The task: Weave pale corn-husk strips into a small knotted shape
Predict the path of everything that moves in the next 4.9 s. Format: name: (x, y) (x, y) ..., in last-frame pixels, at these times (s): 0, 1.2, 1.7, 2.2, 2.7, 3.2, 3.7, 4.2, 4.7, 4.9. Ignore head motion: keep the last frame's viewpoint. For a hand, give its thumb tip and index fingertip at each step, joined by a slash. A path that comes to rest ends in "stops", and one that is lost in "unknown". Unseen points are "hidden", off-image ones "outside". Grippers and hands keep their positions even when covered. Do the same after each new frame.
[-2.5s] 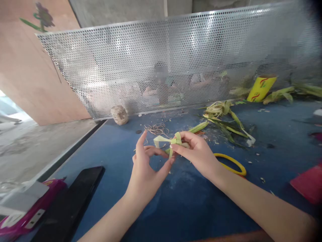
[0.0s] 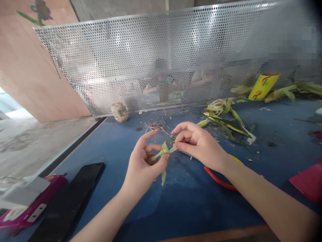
pale green knotted corn-husk strips: (165, 150) (173, 148) (174, 143) (174, 142) (175, 141) (174, 142) (176, 161) (176, 169) (174, 153) (171, 151)
left hand: (171, 153)/(158, 132) (169, 155)/(165, 138) (164, 153)/(164, 144) (166, 156)/(166, 138) (172, 165)/(162, 137) (172, 161)/(163, 141) (169, 150)/(168, 142) (165, 147)/(161, 138) (154, 143)/(149, 131) (166, 151)/(165, 137)
right hand: (174, 145)/(173, 134) (169, 153)/(171, 158) (170, 146)/(173, 147) (169, 147)/(175, 144) (167, 147)/(175, 147) (170, 145)/(173, 147) (171, 171)/(173, 170) (169, 172)/(172, 180) (167, 158)/(177, 163) (167, 156)/(178, 162)

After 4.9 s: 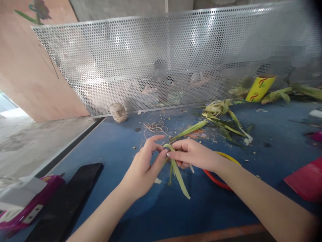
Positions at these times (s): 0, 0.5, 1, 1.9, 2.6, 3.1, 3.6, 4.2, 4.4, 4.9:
pale green knotted corn-husk strips: (170, 152) (173, 155) (173, 151) (167, 151) (160, 149) (161, 148) (161, 150) (161, 148) (162, 148) (163, 145)
left hand: (165, 152)/(164, 138) (170, 156)/(171, 144) (168, 156)/(167, 133) (170, 155)/(159, 131) (169, 151)/(157, 133) (167, 150)/(153, 132) (168, 151)/(154, 134) (167, 149)/(155, 127) (169, 150)/(156, 127) (169, 148)/(155, 123)
right hand: (166, 156)/(176, 162) (169, 165)/(174, 165) (167, 156)/(172, 160) (171, 149)/(170, 139) (173, 145)/(172, 137) (168, 157)/(169, 162) (166, 160)/(171, 167) (169, 153)/(171, 161) (170, 152)/(174, 161) (173, 149)/(182, 158)

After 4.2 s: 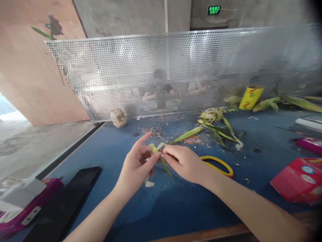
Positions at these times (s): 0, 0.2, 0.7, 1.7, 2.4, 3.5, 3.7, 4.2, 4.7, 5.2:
pale green knotted corn-husk strips: (156, 151) (157, 151) (158, 148) (163, 160) (162, 156) (170, 150) (168, 148) (166, 157) (164, 154) (163, 156)
left hand: (161, 151)/(152, 132) (163, 152)/(152, 131) (163, 151)/(152, 128) (170, 168)/(155, 133) (169, 165)/(149, 129) (167, 161)/(160, 139) (158, 149)/(157, 136) (163, 161)/(157, 138) (156, 157)/(161, 138) (163, 161)/(156, 135)
right hand: (163, 155)/(166, 163) (164, 155)/(168, 163) (167, 152)/(175, 160) (178, 160)/(189, 168) (163, 162)/(162, 163) (169, 151)/(168, 154) (170, 149)/(170, 152) (165, 154)/(169, 166) (164, 160)/(167, 161) (167, 160)/(166, 162)

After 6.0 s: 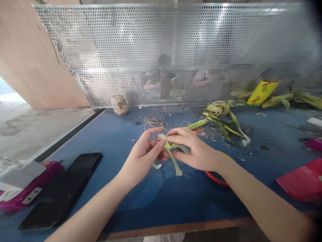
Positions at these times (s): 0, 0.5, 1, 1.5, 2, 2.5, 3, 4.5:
pale green knotted corn-husk strips: (168, 146) (172, 144) (173, 148) (172, 148) (171, 148) (170, 153) (169, 154) (169, 151)
left hand: (166, 140)/(164, 130) (172, 150)/(166, 132) (172, 151)/(165, 128) (167, 152)/(164, 126) (167, 154)/(166, 127) (170, 144)/(155, 123) (167, 141)/(147, 121) (176, 162)/(160, 130)
right hand: (173, 151)/(162, 144) (169, 145)/(164, 146) (172, 138)/(169, 142) (170, 148)/(172, 148) (169, 153)/(173, 151) (167, 152)/(170, 157) (167, 155)/(173, 157) (165, 157)/(166, 157)

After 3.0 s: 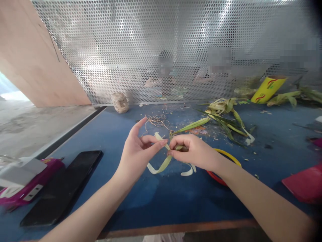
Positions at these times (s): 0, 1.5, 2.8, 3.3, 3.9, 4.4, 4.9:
pale green knotted corn-husk strips: (170, 153) (170, 150) (167, 151) (168, 152) (172, 149) (168, 151) (169, 146)
left hand: (167, 140)/(147, 119) (177, 161)/(161, 128) (172, 153)/(157, 117) (174, 154)/(163, 123) (172, 146)/(158, 118) (170, 143)/(155, 120) (164, 135)/(154, 125)
right hand: (167, 154)/(173, 156) (165, 157)/(166, 156) (175, 150)/(173, 138) (178, 149)/(174, 140) (176, 151)/(169, 142) (167, 151)/(165, 154) (166, 148)/(168, 153)

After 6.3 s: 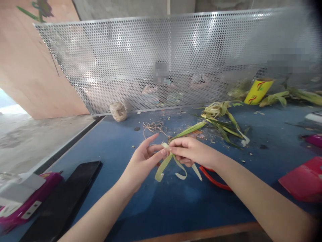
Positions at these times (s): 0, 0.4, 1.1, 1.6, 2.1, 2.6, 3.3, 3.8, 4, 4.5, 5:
pale green knotted corn-husk strips: (170, 153) (169, 154) (170, 151) (170, 151) (169, 157) (167, 158) (165, 152) (162, 155) (164, 156) (165, 151) (162, 148)
left hand: (169, 148)/(160, 135) (166, 147)/(156, 132) (174, 154)/(165, 137) (170, 157)/(163, 135) (175, 167)/(167, 140) (174, 172)/(163, 139) (167, 157)/(156, 126) (167, 155)/(152, 126) (170, 159)/(156, 128) (169, 155)/(147, 125) (166, 151)/(139, 122)
right hand: (167, 149)/(172, 155) (166, 158)/(171, 159) (165, 154)/(170, 153) (166, 149)/(171, 152) (164, 165)/(170, 160) (165, 156)/(168, 156) (170, 154)/(171, 120) (171, 151)/(170, 117) (172, 150)/(168, 122) (176, 139)/(174, 131) (170, 151)/(161, 140)

